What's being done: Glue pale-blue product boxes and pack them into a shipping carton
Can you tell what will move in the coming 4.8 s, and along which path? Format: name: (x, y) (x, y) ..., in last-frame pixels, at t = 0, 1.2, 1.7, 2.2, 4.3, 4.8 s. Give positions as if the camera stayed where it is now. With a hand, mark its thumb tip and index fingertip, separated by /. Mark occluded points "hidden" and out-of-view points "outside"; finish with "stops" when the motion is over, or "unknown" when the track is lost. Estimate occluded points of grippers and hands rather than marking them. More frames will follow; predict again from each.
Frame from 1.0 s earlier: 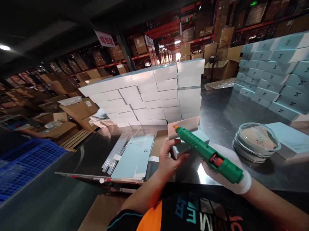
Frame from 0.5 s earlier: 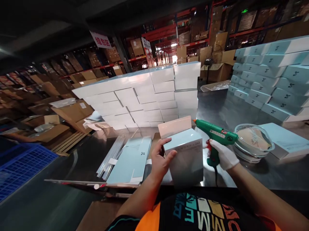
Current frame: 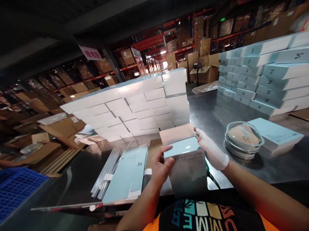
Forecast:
green hot glue gun: (207, 168) (207, 168) (207, 168) (207, 168) (177, 157) (194, 150)
pale-blue product box: (186, 164) (185, 125) (225, 138) (199, 181) (177, 158) (173, 162)
clear glass dish with brown insert: (244, 135) (243, 139) (238, 147) (226, 169) hidden hidden
left hand: (172, 157)/(170, 149) (184, 146)/(184, 141) (213, 157)/(216, 150) (178, 174)/(169, 157) (173, 160)/(168, 153) (164, 158)/(161, 152)
right hand: (191, 140)/(186, 132) (240, 145)/(237, 141) unknown

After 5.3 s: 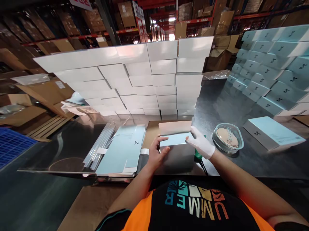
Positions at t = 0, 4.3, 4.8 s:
green hot glue gun: (198, 155) (204, 145) (211, 126)
pale-blue product box: (176, 150) (294, 128) (294, 128)
pale-blue product box: (123, 150) (175, 142) (174, 151)
left hand: (170, 147)/(166, 139) (177, 142)/(168, 132) (167, 141)/(160, 131)

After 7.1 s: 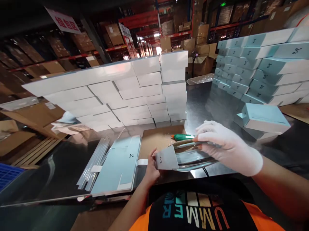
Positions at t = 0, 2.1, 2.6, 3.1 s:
green hot glue gun: (182, 137) (184, 142) (193, 141) (194, 137)
pale-blue product box: (176, 160) (171, 147) (166, 152) (170, 154)
left hand: (169, 168)/(158, 151) (170, 150)/(161, 144) (157, 148)/(152, 144) (162, 154)/(157, 147)
right hand: (199, 144)/(194, 143) (184, 149)/(187, 151) (193, 134)/(194, 143) (177, 139)/(175, 135)

